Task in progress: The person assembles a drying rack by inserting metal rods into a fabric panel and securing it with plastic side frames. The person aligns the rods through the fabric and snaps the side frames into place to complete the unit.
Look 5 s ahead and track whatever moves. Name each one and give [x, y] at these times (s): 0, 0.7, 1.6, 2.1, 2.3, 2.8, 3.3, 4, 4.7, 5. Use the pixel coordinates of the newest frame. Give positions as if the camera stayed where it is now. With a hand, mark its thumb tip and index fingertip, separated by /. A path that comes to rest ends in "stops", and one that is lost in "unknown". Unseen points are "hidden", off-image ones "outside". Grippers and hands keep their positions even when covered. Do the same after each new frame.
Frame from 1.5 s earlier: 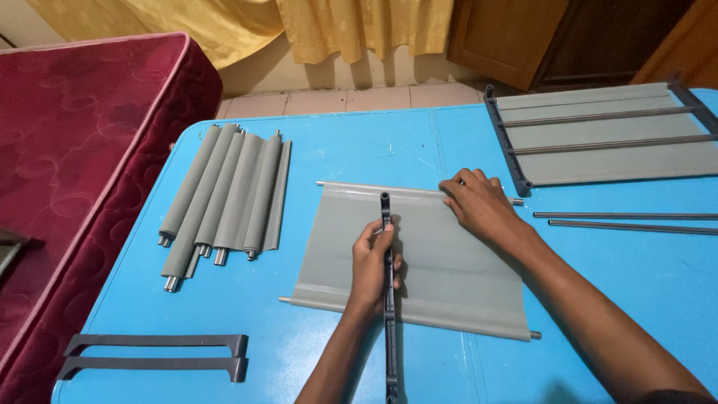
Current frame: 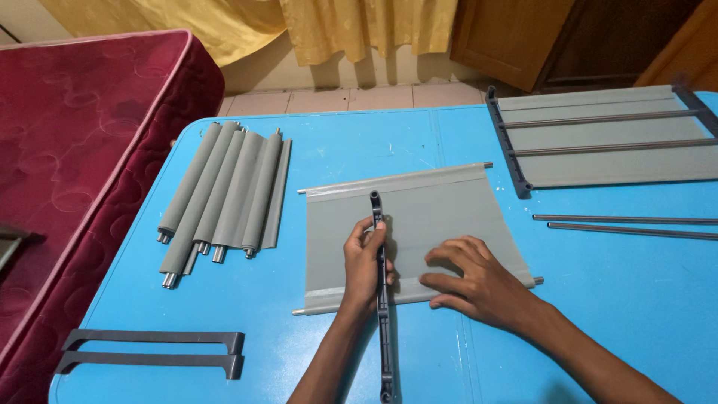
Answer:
dark plastic side frame: [383, 297] [363, 290] [393, 261] [508, 251] [472, 298] [422, 274] [322, 237] [278, 236] [298, 250] [301, 256]
gray fabric panel with rods: [411, 236] [412, 219] [413, 217] [413, 217] [413, 217] [412, 218] [414, 223] [416, 213] [421, 217] [421, 217]
left hand: [382, 223]/[385, 220] [358, 218]/[365, 217] [343, 215]/[351, 213] [349, 209]/[373, 205] [434, 259]/[443, 253] [433, 249]/[441, 256] [306, 203]/[338, 207] [257, 212]/[285, 198] [285, 230]/[307, 229] [293, 235]/[317, 233]
right hand: [434, 311]/[426, 283] [442, 280]/[443, 264] [430, 319]/[428, 294] [573, 196]/[547, 198] [509, 222]/[486, 230] [477, 244]/[467, 240] [440, 291]/[441, 271] [415, 262]/[414, 249] [405, 292]/[398, 279] [380, 304]/[375, 287]

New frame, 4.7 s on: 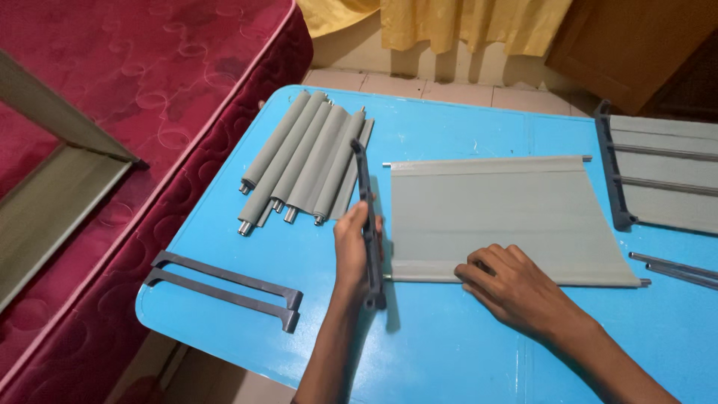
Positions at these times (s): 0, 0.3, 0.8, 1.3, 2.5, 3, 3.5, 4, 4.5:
dark plastic side frame: [369, 224] [372, 231] [361, 214] [367, 201] [378, 205] [381, 204] [376, 203] [374, 208] [378, 215]
left hand: [361, 203]/[380, 207] [370, 209]/[391, 212] [354, 205]/[376, 190] [362, 203]/[368, 185] [375, 208]/[377, 192] [378, 209]/[380, 197] [374, 208]/[377, 193] [373, 210]/[371, 191] [375, 216]/[371, 197]
right hand: [467, 290]/[462, 276] [442, 295]/[439, 278] [394, 280]/[396, 270] [399, 269]/[399, 260] [386, 272]/[390, 261] [387, 279]/[387, 265] [386, 278]/[385, 265] [402, 247]/[402, 236] [399, 177]/[400, 164]

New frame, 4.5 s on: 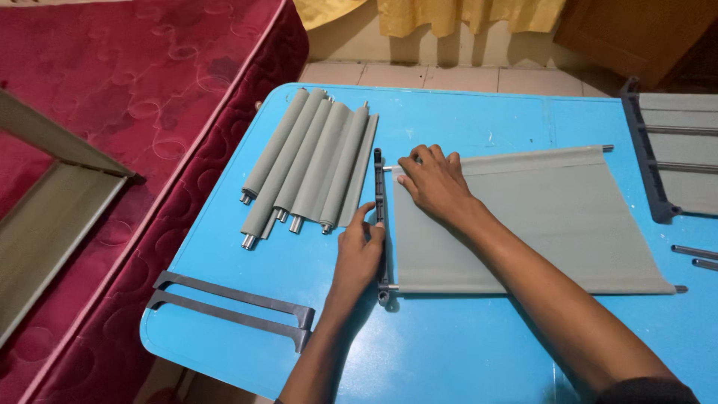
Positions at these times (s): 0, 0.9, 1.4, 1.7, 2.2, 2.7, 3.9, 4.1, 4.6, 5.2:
dark plastic side frame: [381, 222] [401, 293] [392, 291] [406, 296] [426, 305] stops
gray fabric panel with rods: [516, 222] [559, 302] [551, 322] [566, 341] [599, 364] [605, 366] [607, 361] [605, 363] [594, 361] [587, 355]
left hand: [379, 225]/[373, 203] [409, 271]/[389, 259] [404, 268]/[388, 255] [422, 274]/[408, 264] [443, 239]/[433, 228] [454, 246]/[445, 227] [455, 244]/[448, 221] [458, 246]/[451, 221] [455, 246]/[450, 217] [449, 224]/[454, 227]
right hand: [401, 180]/[402, 165] [422, 230]/[424, 223] [419, 229]/[424, 226] [443, 234]/[445, 227] [476, 246]/[477, 236] [477, 244]/[482, 243] [478, 240]/[478, 238] [474, 240]/[470, 241] [498, 246]/[502, 247] [504, 245]/[504, 255]

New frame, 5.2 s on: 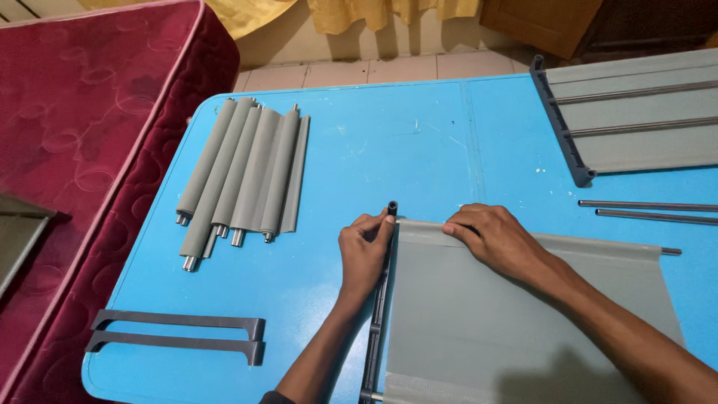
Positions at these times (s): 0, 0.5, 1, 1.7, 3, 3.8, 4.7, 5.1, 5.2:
dark plastic side frame: [379, 301] [382, 304] [385, 304] [388, 293] [390, 271] [388, 272] [383, 278] [383, 270] [388, 262]
gray fabric panel with rods: [532, 320] [527, 320] [528, 325] [538, 316] [538, 305] [533, 310] [528, 311] [526, 308] [528, 302]
left hand: [391, 217]/[397, 218] [388, 215]/[391, 206] [400, 230]/[392, 208] [383, 396]/[368, 359] [373, 355]/[360, 333] [366, 360]/[357, 336] [366, 373]/[358, 340] [380, 362]/[362, 311] [378, 319]/[356, 283]
right hand: [445, 229]/[449, 238] [442, 225]/[447, 229] [425, 357]/[423, 337] [410, 403]/[413, 384] [452, 399]/[476, 374] [447, 395]/[457, 384] [437, 333]/[441, 312] [427, 255]/[434, 244] [443, 231]/[446, 221]

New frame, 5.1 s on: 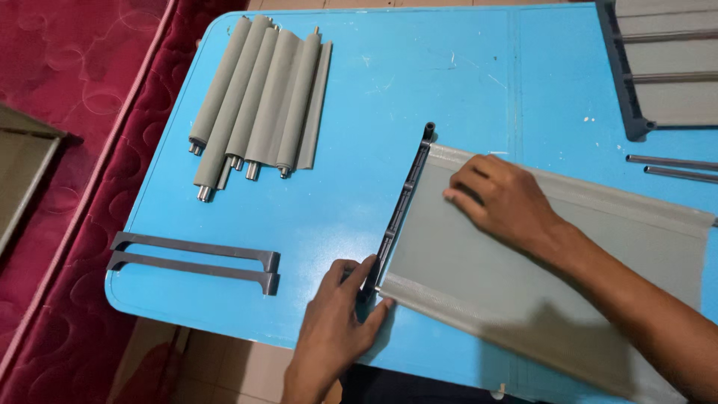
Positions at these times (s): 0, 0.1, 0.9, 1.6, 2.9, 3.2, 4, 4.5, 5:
dark plastic side frame: [398, 211] [405, 203] [392, 240] [394, 249] [378, 199] [381, 197] [375, 206] stops
gray fabric panel with rods: [547, 263] [550, 257] [547, 285] [553, 287] [519, 234] [527, 229] [520, 243] [526, 236] [525, 243]
left hand: [388, 302]/[373, 252] [389, 261]/[368, 223] [418, 144]/[414, 171] [414, 147]/[412, 175] [394, 151]/[389, 131] [363, 207]/[354, 192] [356, 247]/[363, 271] [364, 248]/[372, 277] [364, 248]/[369, 275]
right hand: [448, 199]/[457, 189] [468, 175]/[473, 165] [465, 167]/[468, 163] [478, 177]/[509, 204] [409, 304]/[418, 286] [413, 300]/[422, 283] [422, 318]/[446, 296] [445, 319]/[462, 312] [439, 321]/[455, 310]

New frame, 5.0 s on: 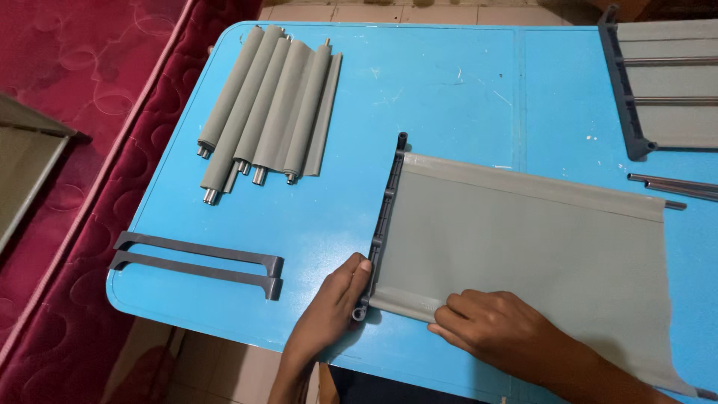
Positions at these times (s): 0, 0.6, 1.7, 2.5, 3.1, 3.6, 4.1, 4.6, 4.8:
dark plastic side frame: [383, 222] [368, 214] [353, 175] [352, 132] [355, 135] [351, 132] [355, 135] stops
gray fabric panel with rods: [525, 260] [513, 246] [501, 178] [505, 142] [510, 145] [502, 146] [501, 150] [503, 154] [508, 154]
left hand: [366, 260]/[371, 288] [348, 254]/[359, 280] [345, 222]/[356, 248] [341, 179]/[351, 201] [344, 184]/[358, 206] [335, 181]/[348, 200] [343, 181]/[352, 200] [344, 182]/[352, 202] [345, 188]/[352, 209]
right hand: [439, 336]/[455, 325] [489, 346]/[504, 318] [697, 233]/[652, 285] [646, 203]/[615, 257] [708, 188]/[628, 257] [589, 223]/[614, 256] [585, 226]/[593, 246] [586, 227]/[611, 257] [595, 224]/[616, 260]

